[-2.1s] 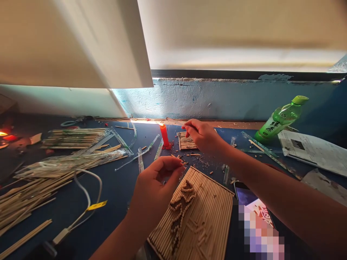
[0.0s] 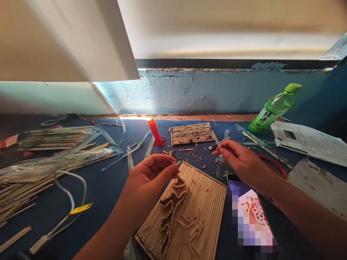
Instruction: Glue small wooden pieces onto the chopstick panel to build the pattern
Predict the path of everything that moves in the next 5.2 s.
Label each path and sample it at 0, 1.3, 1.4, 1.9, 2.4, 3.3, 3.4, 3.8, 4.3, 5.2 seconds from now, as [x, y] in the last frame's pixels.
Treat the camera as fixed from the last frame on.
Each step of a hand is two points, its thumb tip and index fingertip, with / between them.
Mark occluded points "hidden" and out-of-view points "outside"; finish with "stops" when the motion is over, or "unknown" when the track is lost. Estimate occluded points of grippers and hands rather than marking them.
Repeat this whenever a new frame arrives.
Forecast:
translucent hot glue stick: [216, 140] [220, 150] [220, 150] [220, 150] [220, 150] [220, 150] [220, 150] [220, 150] [220, 150] [219, 146]
small wooden piece: [179, 164] [181, 169] [182, 170] [183, 173] [208, 159] [195, 178] [194, 178] [194, 178] [193, 179] [194, 181]
left hand: [178, 166]/[174, 163] [184, 170]/[179, 169] [186, 172]/[180, 170] [187, 176]/[182, 176] [181, 174]/[178, 169] stops
right hand: [222, 151]/[218, 152] [221, 158]/[219, 153] [208, 177]/[199, 170] [194, 180]/[187, 181] [211, 161]/[209, 159] [201, 181]/[195, 172] [200, 181]/[195, 172] [199, 181]/[193, 174] [198, 182]/[194, 176] [224, 154]/[227, 152]

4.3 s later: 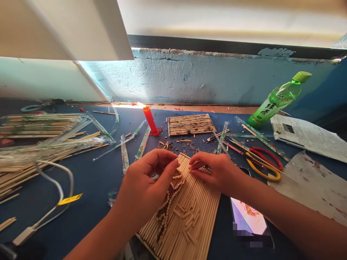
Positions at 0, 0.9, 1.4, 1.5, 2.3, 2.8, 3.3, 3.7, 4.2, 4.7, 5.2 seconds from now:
translucent hot glue stick: [220, 142] [218, 138] [220, 130] [220, 128] [217, 132] [213, 131] [210, 128] [187, 118] [153, 106] stops
small wooden piece: hidden hidden hidden hidden hidden hidden [193, 200] [175, 172] [175, 167] [178, 170] [178, 169]
left hand: [179, 164]/[177, 160] [178, 163]/[175, 160] [177, 162]/[173, 160] [175, 161]/[172, 160] [191, 216]/[188, 229] [191, 214]/[190, 225] [186, 199]/[193, 202] [172, 168]/[169, 168] [175, 171]/[175, 169] [175, 173]/[178, 173] [176, 173]/[179, 171]
right hand: [196, 174]/[191, 168] [223, 146]/[226, 144] [224, 142]/[225, 142] [224, 139]/[225, 140] [213, 142]/[212, 145] [213, 140]/[210, 147] [214, 139]/[207, 143] [198, 126]/[195, 127] [165, 112]/[162, 113] stops

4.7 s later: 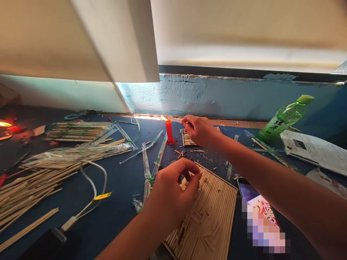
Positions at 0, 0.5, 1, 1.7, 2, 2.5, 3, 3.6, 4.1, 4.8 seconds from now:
translucent hot glue stick: [176, 121] [176, 120] [176, 121] [176, 119] [183, 121] [210, 155] [205, 160] [205, 161] [223, 146] [219, 148]
small wooden piece: [200, 174] [200, 174] [201, 174] [201, 174] [199, 169] [190, 156] [191, 155] [190, 156] [188, 156] [199, 164]
left hand: [197, 176]/[200, 177] [197, 176]/[200, 175] [197, 177]/[201, 177] [197, 176]/[201, 177] [197, 171]/[198, 172] [188, 158]/[187, 157] [188, 157]/[185, 157] [190, 160]/[186, 159] [188, 155]/[184, 158] [200, 163]/[194, 167]
right hand: [186, 125]/[182, 125] [185, 125]/[181, 126] [186, 125]/[183, 126] [186, 125]/[182, 126] [192, 125]/[188, 128] [220, 162]/[214, 164] [217, 168]/[210, 170] [216, 169]/[209, 170] [224, 153]/[220, 153] [221, 154]/[222, 155]

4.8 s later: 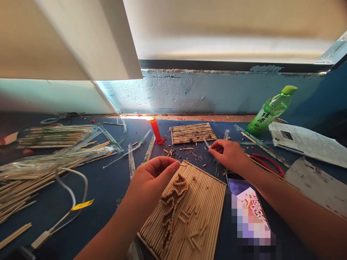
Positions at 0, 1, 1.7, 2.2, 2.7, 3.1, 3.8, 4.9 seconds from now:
small wooden piece: [182, 164] [192, 174] [199, 169] [196, 175] stops
left hand: [182, 163]/[178, 167] [191, 176]/[191, 177] [186, 174]/[190, 173] stops
right hand: [210, 150]/[211, 151] [195, 181]/[193, 166] [203, 170]/[202, 171] [200, 178]/[196, 173] [198, 179]/[196, 176] [198, 179]/[196, 176] [198, 182]/[197, 180] [197, 179]/[195, 178]

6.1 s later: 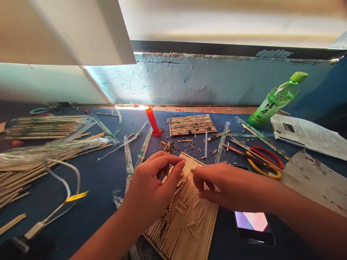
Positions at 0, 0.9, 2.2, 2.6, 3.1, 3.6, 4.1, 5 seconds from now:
translucent hot glue stick: [206, 144] [206, 144] [163, 100] [160, 100] [159, 100] [160, 101] [162, 102] [157, 103]
small wooden piece: hidden [184, 164] [178, 156] [180, 156] [177, 153] [175, 153] [184, 162] [186, 165]
left hand: [183, 166]/[184, 165] [183, 163]/[183, 165] [181, 157]/[181, 159] [178, 157]/[181, 156] [175, 154]/[179, 157] [174, 150]/[175, 153] [185, 163]/[186, 165] [185, 165]/[187, 168]
right hand: [203, 193]/[205, 193] [204, 147]/[212, 147] [175, 101]/[176, 107] [173, 103]/[174, 109] [172, 102]/[172, 108] [173, 103]/[174, 108] [175, 102]/[175, 107] [168, 103]/[168, 108]

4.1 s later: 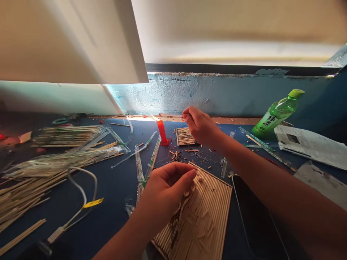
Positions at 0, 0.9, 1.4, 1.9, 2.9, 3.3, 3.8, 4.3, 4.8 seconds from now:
translucent hot glue stick: [176, 117] [171, 118] [172, 117] [173, 117] [214, 147] [200, 159] [200, 156] [199, 159] [220, 140]
small wooden piece: [195, 171] [197, 174] hidden hidden [182, 155] [181, 152] [183, 153] stops
left hand: [197, 172]/[197, 174] [197, 174]/[198, 177] [265, 251]/[252, 244] [269, 257]/[256, 255] [180, 156]/[177, 154] [179, 154]/[177, 153] [180, 156]/[178, 154] [179, 155]/[177, 154] [183, 156]/[180, 157]
right hand: [186, 116]/[185, 120] [179, 117]/[179, 121] [183, 117]/[182, 121] [184, 119]/[183, 122] [218, 139]/[214, 148] [217, 157]/[214, 169] [217, 155]/[215, 167] [214, 159]/[215, 172] [224, 143]/[222, 146]

